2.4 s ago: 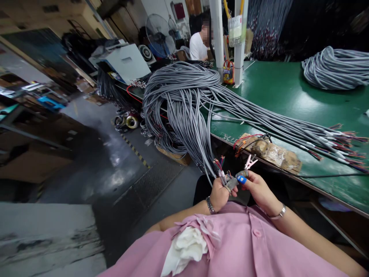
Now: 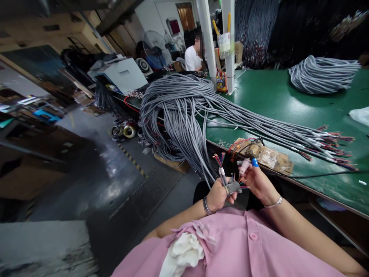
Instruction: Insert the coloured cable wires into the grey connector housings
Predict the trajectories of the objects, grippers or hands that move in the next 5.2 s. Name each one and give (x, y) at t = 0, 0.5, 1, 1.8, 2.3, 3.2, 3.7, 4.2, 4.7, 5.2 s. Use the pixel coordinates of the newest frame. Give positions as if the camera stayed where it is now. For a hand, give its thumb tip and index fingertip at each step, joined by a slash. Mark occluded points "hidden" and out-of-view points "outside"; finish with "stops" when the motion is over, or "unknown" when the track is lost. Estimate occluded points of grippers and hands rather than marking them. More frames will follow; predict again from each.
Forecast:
grey cable with coloured wire ends: (223, 175) (222, 171) (225, 171) (222, 176) (224, 174) (226, 177) (221, 181) (228, 185) (222, 178) (228, 175)
right hand: (253, 160)/(243, 166) (251, 162)/(242, 167) (251, 161)/(241, 166) (252, 163)/(243, 167) (252, 161)/(242, 165) (251, 160)/(243, 163) (253, 165)/(242, 170) (236, 184)/(235, 185) (252, 163)/(244, 169) (251, 160)/(242, 163)

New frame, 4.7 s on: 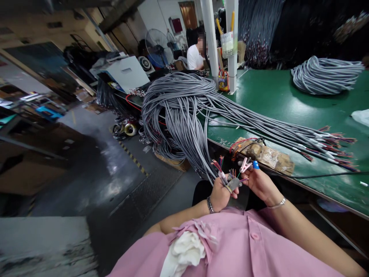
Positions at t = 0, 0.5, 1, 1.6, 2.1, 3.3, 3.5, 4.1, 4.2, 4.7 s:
grey cable with coloured wire ends: (223, 177) (229, 174) (233, 184) (226, 180) (219, 178) (222, 180) (223, 180) (221, 179) (224, 179) (225, 173)
left hand: (238, 179)/(238, 187) (243, 177)/(242, 186) (244, 191)/(240, 196) (240, 185)/(239, 197) (233, 180)/(236, 188) (236, 183)/(235, 195) (236, 183)/(235, 195) (234, 181)/(234, 191) (236, 183)/(235, 194) (240, 181)/(237, 188)
right hand: (254, 163)/(245, 169) (252, 160)/(243, 163) (238, 184)/(238, 184) (240, 182)/(241, 185) (238, 181)/(239, 184) (240, 181)/(241, 184) (239, 183)/(240, 184) (237, 183)/(239, 185) (242, 178)/(244, 181) (251, 162)/(241, 166)

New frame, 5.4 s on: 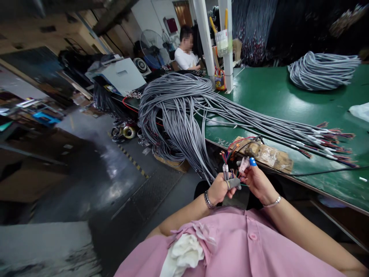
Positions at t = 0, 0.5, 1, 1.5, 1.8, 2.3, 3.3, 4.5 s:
grey cable with coloured wire ends: (226, 171) (222, 172) (226, 170) (221, 176) (223, 173) (224, 173) (225, 174) (228, 180)

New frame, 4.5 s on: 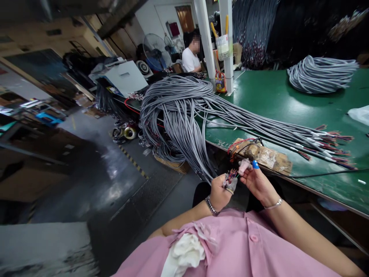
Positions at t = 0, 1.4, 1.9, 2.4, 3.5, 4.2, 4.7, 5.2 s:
grey cable with coloured wire ends: (227, 181) (217, 191) (217, 190) (227, 198) (221, 188) (227, 190) (214, 185) (222, 187)
left hand: (236, 181)/(232, 187) (232, 191)/(235, 195) (229, 194)/(231, 198) (232, 211)/(233, 202) (232, 191)/(235, 195) (239, 198)/(234, 199) (227, 186)/(231, 193) (233, 191)/(233, 201)
right hand: (253, 162)/(244, 166) outside (237, 207)/(234, 203) (238, 202)/(236, 196) (247, 176)/(247, 179) (232, 189)/(233, 191) (234, 186)/(235, 189) (231, 186)/(232, 187)

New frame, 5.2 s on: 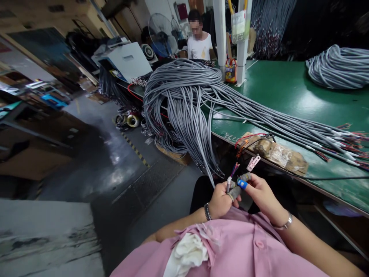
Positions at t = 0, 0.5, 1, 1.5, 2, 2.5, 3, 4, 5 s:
grey cable with coloured wire ends: (229, 183) (229, 184) (221, 180) (223, 178) (228, 177) (225, 177) (232, 171) stops
left hand: (241, 188)/(240, 198) (242, 189)/(240, 199) (235, 181)/(235, 190) (237, 179)/(236, 187) (242, 179)/(240, 189) (238, 178)/(238, 188) (249, 181)/(244, 186) stops
right hand: (240, 182)/(241, 184) (241, 180)/(241, 184) (244, 177)/(242, 180) (244, 185)/(246, 188) (248, 177)/(247, 178) (247, 179)/(247, 181) (262, 156)/(250, 161) (262, 158)/(253, 164) (265, 157)/(253, 164)

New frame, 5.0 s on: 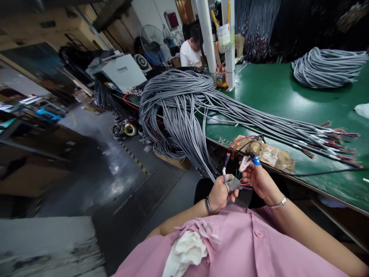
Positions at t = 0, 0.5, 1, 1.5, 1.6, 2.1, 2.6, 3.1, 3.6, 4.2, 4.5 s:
grey cable with coloured wire ends: (224, 175) (222, 173) (223, 172) (220, 174) (221, 173) (221, 174) (223, 177) (226, 179) (231, 185) (226, 180) (226, 184)
left hand: (240, 182)/(237, 188) (236, 176)/(235, 183) (237, 177)/(235, 184) (235, 176)/(235, 184) (235, 175)/(235, 183) (235, 177)/(235, 185) (234, 176)/(234, 183) (236, 178)/(235, 185) (241, 189)/(237, 194) (239, 182)/(238, 190) (238, 186)/(239, 196)
right hand: (254, 159)/(244, 166) (253, 160)/(242, 167) (253, 158)/(242, 162) (250, 161)/(242, 165) (250, 161)/(242, 164) (255, 159)/(243, 164) (249, 161)/(242, 165) (253, 160)/(244, 164) (239, 181)/(239, 183) (242, 181)/(241, 183) (236, 181)/(237, 184)

